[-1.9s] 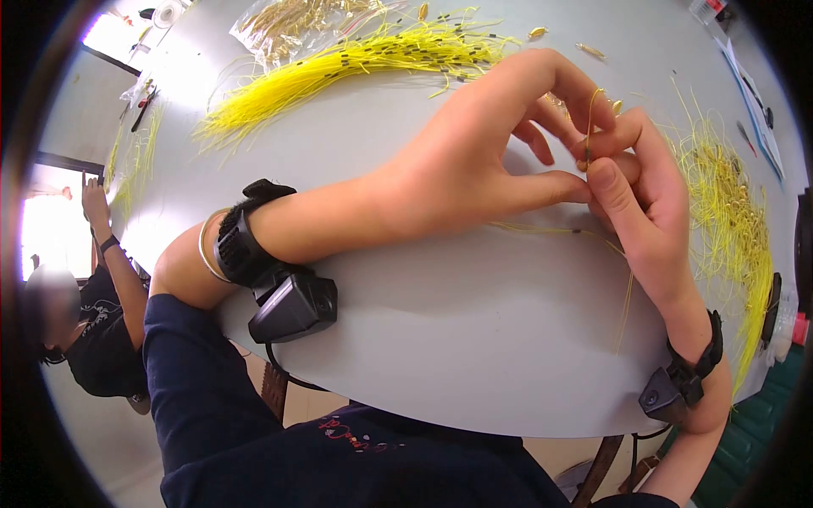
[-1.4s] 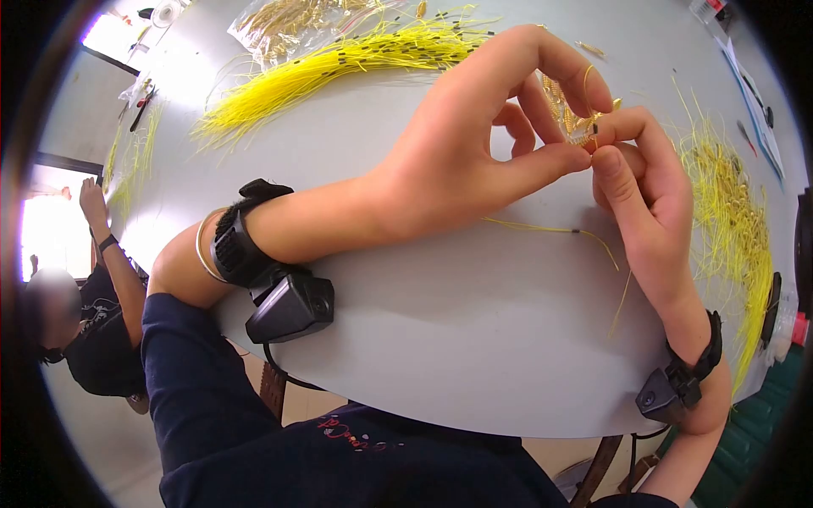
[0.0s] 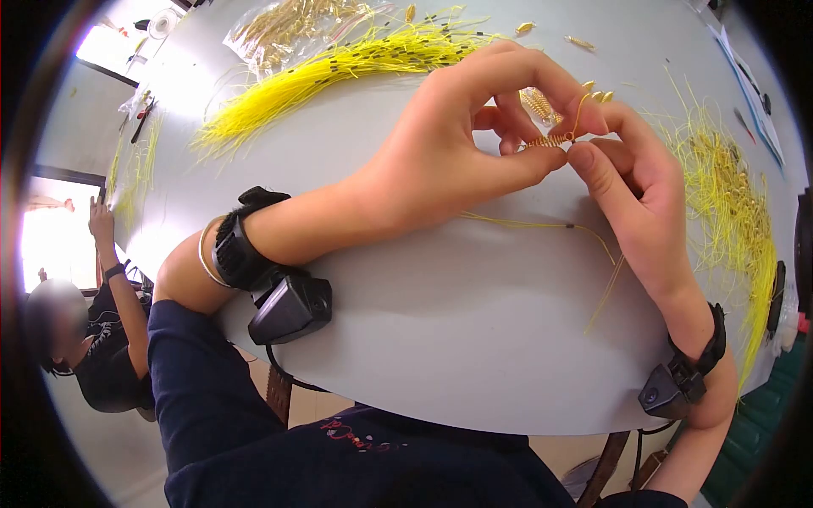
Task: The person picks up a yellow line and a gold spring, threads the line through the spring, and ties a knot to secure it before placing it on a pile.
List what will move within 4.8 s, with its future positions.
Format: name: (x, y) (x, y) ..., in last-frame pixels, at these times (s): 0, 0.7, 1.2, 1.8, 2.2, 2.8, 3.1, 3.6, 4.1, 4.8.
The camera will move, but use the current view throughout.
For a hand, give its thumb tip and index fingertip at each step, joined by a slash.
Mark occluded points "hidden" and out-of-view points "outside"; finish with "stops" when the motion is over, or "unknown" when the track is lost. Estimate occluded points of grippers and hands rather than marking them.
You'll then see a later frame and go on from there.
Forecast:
gold coil spring: (546, 141) (530, 127) hidden hidden hidden (521, 173) hidden hidden hidden hidden
yellow line with black bead: (573, 132) (578, 140) (572, 132) (579, 131) (580, 124) (578, 153) (573, 151) (532, 185) (488, 104) (589, 131)
left hand: (552, 164)/(572, 119) (558, 155)/(543, 123) (560, 137)/(549, 112) (573, 148)/(581, 85) (574, 139)/(580, 95) (546, 172)/(560, 151) (549, 171)/(560, 155) (549, 167)/(547, 174) (549, 103)/(547, 83) (561, 141)/(563, 114)
right hand: (573, 150)/(570, 141) (594, 149)/(599, 156) (582, 142)/(592, 154) (586, 142)/(589, 151) (592, 140)/(593, 146) (600, 132)/(602, 128) (597, 132)/(599, 131) (583, 144)/(563, 129) (577, 179)/(570, 187) (670, 107)/(648, 101)

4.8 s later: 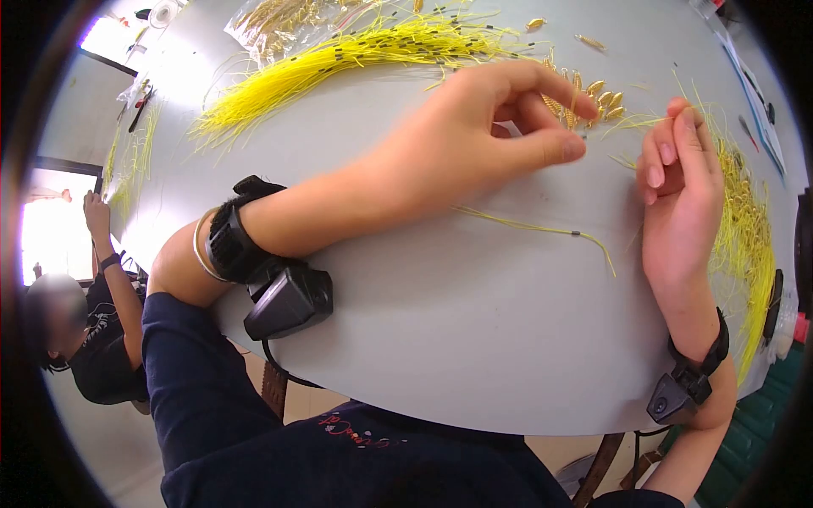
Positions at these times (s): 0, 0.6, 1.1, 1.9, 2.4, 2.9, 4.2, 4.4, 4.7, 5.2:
gold coil spring: hidden hidden hidden hidden hidden hidden (516, 108) (576, 166) (631, 239) (571, 187)
yellow line with black bead: (602, 131) (597, 149) (528, 175) (623, 168) (632, 172) (575, 140) (610, 133) (618, 135) (630, 173) (634, 169)
left hand: (576, 140)/(577, 113) (563, 180)/(581, 168) (572, 195)/(572, 219) (590, 205)/(580, 157) (563, 199)/(593, 170) (494, 83)/(520, 77) (562, 125)/(536, 116) (575, 147)/(568, 144) (568, 152)/(572, 126) (589, 225)/(594, 206)
right hand: (682, 112)/(661, 105) (700, 120)/(676, 89) (617, 156)/(590, 130) (688, 120)/(668, 117) (691, 122)/(671, 97) (656, 123)/(625, 107) (646, 137)/(678, 183) (646, 140)/(681, 177) (635, 128)/(666, 166) (699, 132)/(685, 160)

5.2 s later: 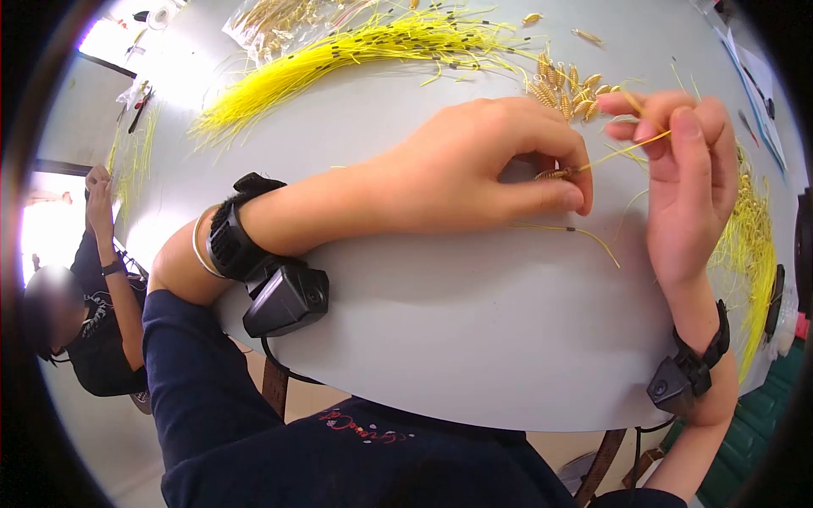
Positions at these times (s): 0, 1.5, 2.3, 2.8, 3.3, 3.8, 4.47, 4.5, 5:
gold coil spring: (553, 175) (580, 143) (480, 24) (485, 5) (548, 67) (574, 150) (575, 153) (575, 153) (566, 179)
yellow line with black bead: (617, 154) (597, 115) (656, 147) (543, 99) (502, 156) (531, 144) (522, 149) (522, 150) hidden
yellow line with black bead: (551, 227) (551, 227) (551, 227) (551, 227) (544, 240) (603, 158) (615, 172) (615, 173) (602, 185)
left hand: (571, 214)/(579, 195) (556, 160)/(554, 136) (496, 37)/(492, 40) (504, 20)/(493, 18) (560, 84)/(552, 88) (560, 164)/(561, 150) (568, 171)/(560, 150) stops
right hand: (687, 112)/(673, 142) (597, 131)/(593, 127) (584, 199)/(592, 193) (615, 139)/(617, 130) (581, 258)/(593, 242) (684, 172)/(653, 137) (648, 181)/(629, 185) (637, 186)/(622, 193) (628, 194)/(622, 202)

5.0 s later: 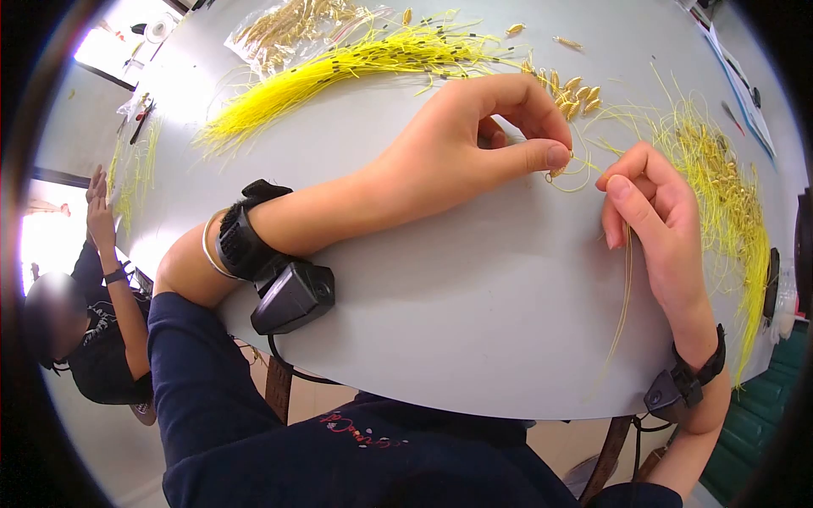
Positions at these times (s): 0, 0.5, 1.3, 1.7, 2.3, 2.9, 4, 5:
gold coil spring: (556, 170) (562, 182) (557, 161) (559, 169) (568, 191) (574, 210) (579, 203) (586, 201)
yellow line with black bead: (589, 175) (590, 180) (584, 182) (585, 183) (585, 191) (577, 178) (576, 183) (575, 189)
left hand: (557, 160)/(547, 146) (562, 171)/(562, 144) (567, 146)/(565, 127) (558, 156)/(560, 136) (557, 185)/(555, 174) (563, 195)/(556, 182) (561, 202)/(556, 185) (556, 200)/(563, 187)
right hand: (612, 179)/(608, 188) (612, 179)/(606, 188) (612, 186)/(611, 186) (600, 194)/(602, 194) (586, 200)/(586, 186) (585, 190)/(596, 201) (592, 188)/(596, 193) (597, 187)/(598, 190)

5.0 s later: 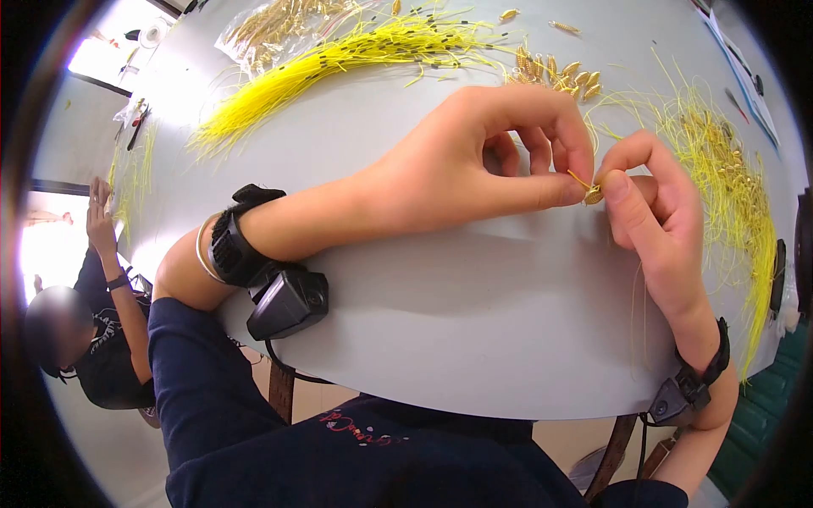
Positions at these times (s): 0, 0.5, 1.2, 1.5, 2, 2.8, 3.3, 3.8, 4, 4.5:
gold coil spring: (593, 194) (584, 211) (583, 212) (584, 211) (580, 215) (607, 209) (625, 205) (588, 173) (586, 186) (571, 209)
yellow line with black bead: (582, 182) (583, 182) (584, 190) (585, 189) (587, 191) (619, 248) (643, 154) (607, 154) (618, 179) (608, 193)
left hand: (562, 194)/(568, 180) (555, 175)/(569, 166) (557, 185)/(568, 177) (559, 183)/(571, 174) (562, 186)/(575, 177) (584, 270)/(602, 250) (620, 202)/(648, 110) (586, 194)/(616, 120) (581, 206)/(612, 151) (581, 225)/(585, 188)
right hand: (605, 179)/(606, 182) (594, 192)/(594, 192) (591, 195)/(589, 196) (591, 196)/(593, 198) (589, 203)/(592, 204) (623, 197)/(618, 194) (649, 191)/(632, 176) (636, 182)/(632, 139) (664, 169)/(660, 119) (653, 175)/(655, 127)

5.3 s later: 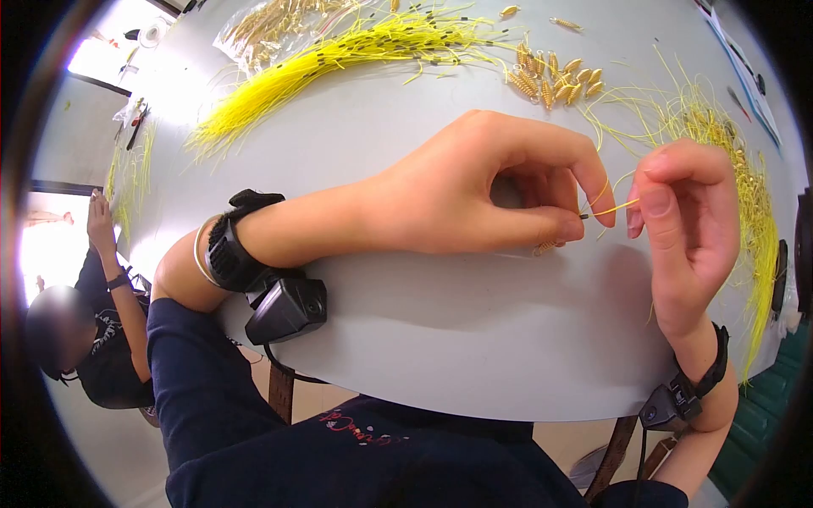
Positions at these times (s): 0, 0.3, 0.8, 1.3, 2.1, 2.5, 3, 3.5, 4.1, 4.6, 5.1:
gold coil spring: (549, 245) (545, 253) (551, 247) (557, 241) (568, 186) (572, 168) (569, 201) (569, 200) (536, 220) (550, 237) hidden
yellow line with black bead: (603, 211) (595, 221) (581, 225) (585, 235) (631, 155) (622, 152) (616, 146) (617, 133) (591, 186) (541, 212) (520, 188)
left hand: (566, 238)/(585, 219) (564, 238)/(583, 227) (560, 230)/(540, 261) (562, 226)/(556, 273) (606, 165)/(611, 147) (589, 187)/(592, 147) (570, 230)/(582, 190) (568, 240)/(577, 193) (563, 188)/(575, 197) (564, 223)/(557, 243) (570, 234)/(535, 233)
right hand: (655, 186)/(656, 165) (669, 190)/(654, 172) (593, 216)/(597, 199) (599, 225)/(610, 212) (721, 134)/(716, 181) (754, 184)/(719, 172) (729, 192)/(697, 174) (711, 185)/(683, 174) (716, 175)/(697, 110) (587, 228)/(592, 210) (594, 222)/(596, 201)

